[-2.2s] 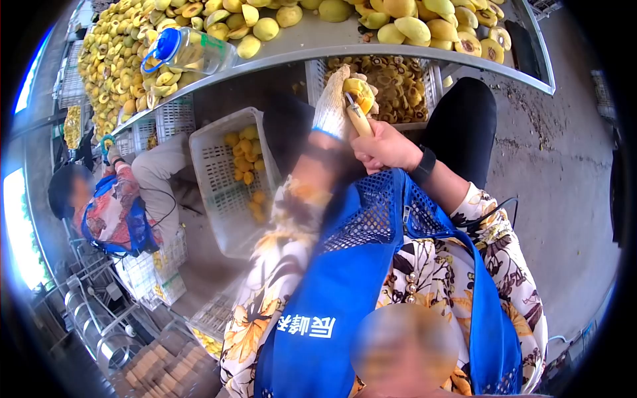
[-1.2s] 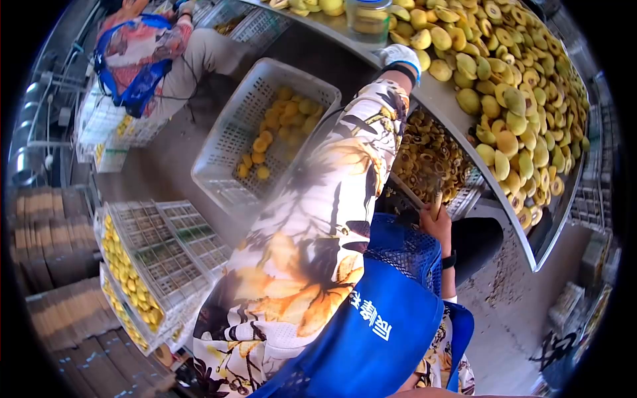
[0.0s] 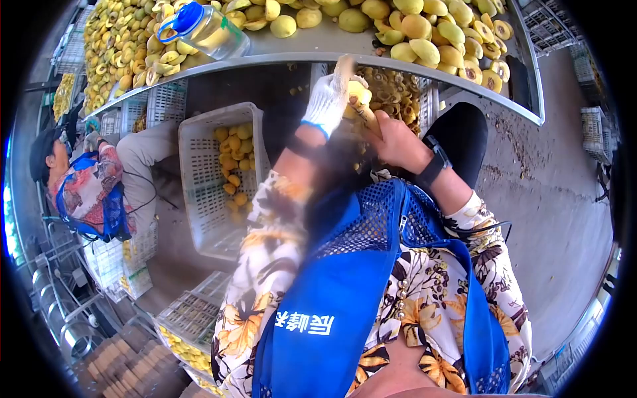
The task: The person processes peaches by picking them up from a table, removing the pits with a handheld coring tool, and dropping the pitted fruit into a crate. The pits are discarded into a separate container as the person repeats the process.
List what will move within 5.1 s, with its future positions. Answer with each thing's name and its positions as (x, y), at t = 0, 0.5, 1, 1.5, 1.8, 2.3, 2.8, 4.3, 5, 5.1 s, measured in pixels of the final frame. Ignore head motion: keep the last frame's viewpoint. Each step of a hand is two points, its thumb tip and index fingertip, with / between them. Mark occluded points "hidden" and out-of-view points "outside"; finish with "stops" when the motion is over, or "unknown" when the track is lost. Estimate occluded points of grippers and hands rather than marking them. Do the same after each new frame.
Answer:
wooden-handled coring tool: (368, 117) (368, 117) (382, 107) (372, 125) (379, 103) (375, 83) (369, 97) (358, 114) (377, 82) (380, 84)
yellow peach half: (283, 26) (283, 26) (283, 26) (294, 27) (305, 29) (357, 71) (362, 85) (357, 97) hidden hidden
left hand: (348, 61)/(364, 86) (354, 73)/(362, 77) (248, 71)/(234, 70) (303, 33)/(291, 16) (301, 22)/(300, 16) (338, 52)/(351, 50) (345, 65)/(361, 67) (351, 80)/(355, 82) (364, 83)/(367, 84) (363, 83)/(365, 85)
right hand: (363, 133)/(375, 123) (362, 141)/(363, 139) (374, 122)/(378, 121) (369, 141)/(374, 124) (373, 119)/(383, 104) (372, 106)/(386, 100) (372, 122)/(382, 115) (354, 134)/(360, 129) (369, 99)/(377, 93) (370, 103)/(375, 98)

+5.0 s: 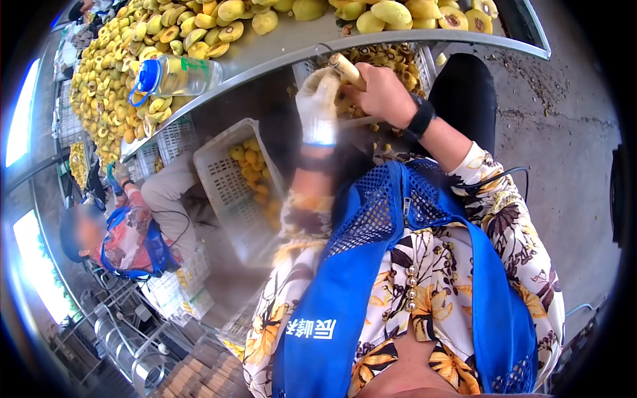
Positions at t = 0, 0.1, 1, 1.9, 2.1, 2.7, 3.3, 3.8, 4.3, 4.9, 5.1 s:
wooden-handled coring tool: (346, 69) (350, 70) (354, 95) (345, 107) (341, 112) (338, 113) (342, 121) (335, 125) (366, 106) (367, 87) (343, 68)
yellow peach half: hidden hidden (336, 86) (327, 93) (330, 91) (334, 98) (336, 100) (328, 104) hidden hidden hidden
yellow peach half: hidden hidden hidden hidden hidden hidden hidden hidden (288, 39) (283, 30) (317, 82)
left hand: (333, 75)/(338, 74) (333, 74)/(337, 74) (307, 76)/(321, 69) (306, 68)/(330, 74) (310, 75)/(318, 75) (317, 73)/(327, 80) (322, 73)/(332, 81) (309, 81)/(328, 85) (213, 125)/(215, 127) (297, 30)/(277, 21) (305, 57)/(310, 55)
right hand: (344, 89)/(352, 79) (345, 94)/(351, 86) (354, 113)/(366, 103) (350, 127)/(349, 119) (344, 133)/(339, 129) (344, 134)/(350, 128) (344, 144)/(344, 140) (337, 148)/(336, 142) (365, 120)/(369, 114) (358, 106)/(367, 95) (330, 98)/(343, 65)

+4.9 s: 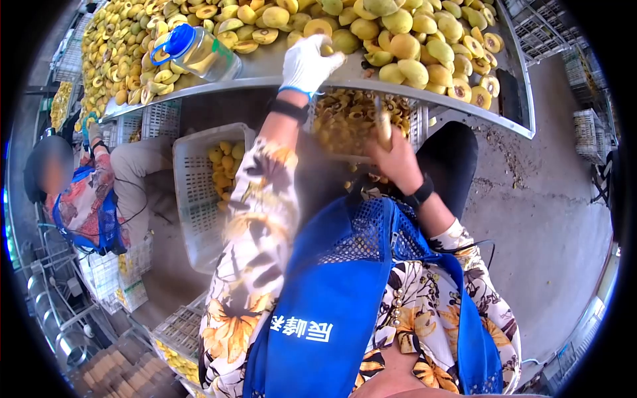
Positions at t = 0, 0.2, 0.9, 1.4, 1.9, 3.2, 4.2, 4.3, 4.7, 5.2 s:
wooden-handled coring tool: (382, 124) (373, 102) (358, 134) (356, 148) (365, 139) (362, 108) (348, 146) (352, 136) (365, 133) (391, 131)
yellow peach half: (327, 51) (352, 105) (347, 120) (347, 125) (305, 115) hidden hidden hidden hidden hidden
yellow peach half: (317, 29) (317, 29) (317, 29) (317, 29) (317, 29) (333, 108) (348, 121) (344, 111) hidden hidden
left hand: (339, 55)/(324, 41) (351, 80)/(353, 80) (328, 99)/(346, 103) (333, 101)/(349, 107) (282, 95)/(307, 99) (305, 89)/(333, 89) (341, 97)/(345, 103) (332, 87)/(344, 97) (228, 89)/(213, 91) (346, 31)/(343, 17)
right hand: (370, 138)/(378, 131) (355, 123)/(372, 99) (355, 147)/(368, 143) (356, 159)/(361, 152) (366, 163)/(355, 161) (349, 123)/(364, 116) (343, 168)/(342, 171) (351, 153)/(344, 160) (357, 150)/(361, 154) (383, 143)/(383, 138)

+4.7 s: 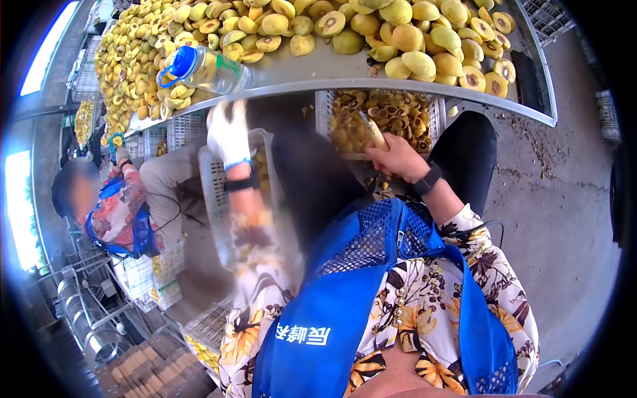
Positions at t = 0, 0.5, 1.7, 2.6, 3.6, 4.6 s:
wooden-handled coring tool: (374, 133) (398, 130) (354, 141) (371, 135) (369, 145) (365, 151)
yellow peach half: (330, 24) (339, 24) (356, 122) (361, 118) (369, 123) hidden
left hand: (241, 103)/(228, 104) (346, 33)/(342, 18) (337, 99)/(360, 104) (336, 104)/(354, 102) (363, 102)/(370, 107) (319, 47)/(311, 32)
right hand: (368, 151)/(373, 153) (391, 143)/(391, 138) (355, 154)/(361, 139) (373, 153)/(382, 147) (367, 171)/(366, 167) (363, 168)/(368, 163)

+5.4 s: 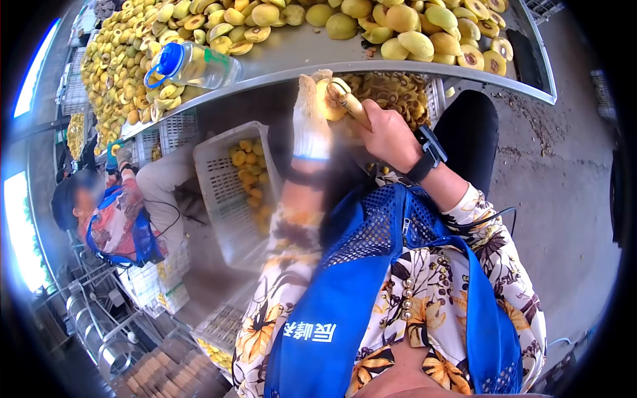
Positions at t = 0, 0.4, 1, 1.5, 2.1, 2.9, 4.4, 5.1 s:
wooden-handled coring tool: (353, 106) (359, 124) (356, 127) (355, 130) (366, 115) (385, 116) (364, 119) (360, 128)
yellow peach half: (331, 99) (343, 104) (349, 104) (349, 107) (282, 119) hidden hidden hidden
yellow-green peach half: (341, 26) (341, 26) (341, 26) (341, 26) (341, 26) hidden (355, 100) (357, 102)
left hand: (303, 79)/(327, 77) (325, 74)/(349, 90) (339, 82)/(343, 83) (338, 86)/(345, 91) (263, 100)/(276, 100) (347, 30)/(332, 16) (339, 74)/(358, 82) (345, 81)/(351, 85)
right hand: (353, 126)/(364, 116) (365, 139)/(371, 134) (356, 150)/(358, 151) (356, 157)/(355, 153) (362, 142)/(351, 134) (378, 133)/(386, 115) (365, 137)/(366, 131) (357, 155)/(356, 151)

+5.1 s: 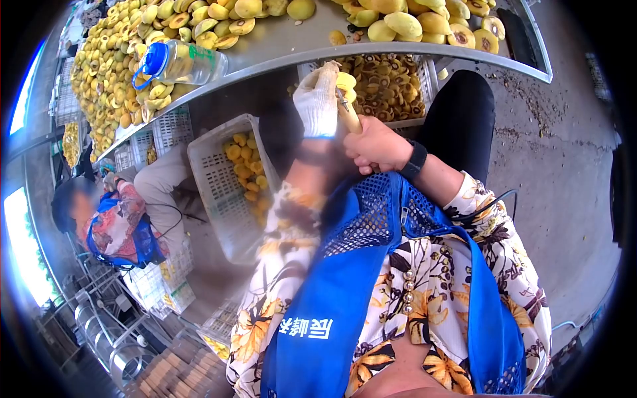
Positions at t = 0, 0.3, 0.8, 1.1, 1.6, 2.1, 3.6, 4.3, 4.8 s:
wooden-handled coring tool: (348, 113) (350, 118) (338, 117) (352, 114) (375, 106) (341, 101) (354, 112) (414, 90) (402, 43)
yellow-green peach half: (344, 87) (349, 92) (309, 92) hidden hidden hidden hidden hidden hidden
yellow-green peach half: (301, 8) (301, 8) (301, 8) (301, 8) (309, 47) (317, 90) (313, 92) hidden hidden
yellow peach half: hidden hidden outside outside outside outside outside (356, 25) (371, 56)
left hand: (330, 66)/(337, 70) (339, 67)/(344, 72) (287, 76)/(311, 81) (218, 117)/(210, 122) (317, 9)/outside (288, 76)/(319, 75) (292, 78)/(312, 81) (363, 17)/(363, 9) (371, 79)/(370, 59)
right hand: (347, 141)/(346, 137) (348, 146)/(347, 141) (334, 144)/(330, 137) (347, 128)/(357, 130) (365, 124)/(374, 117) (341, 119)/(353, 108) (354, 145)/(347, 138) (405, 109)/(403, 108) (384, 52)/(377, 57)

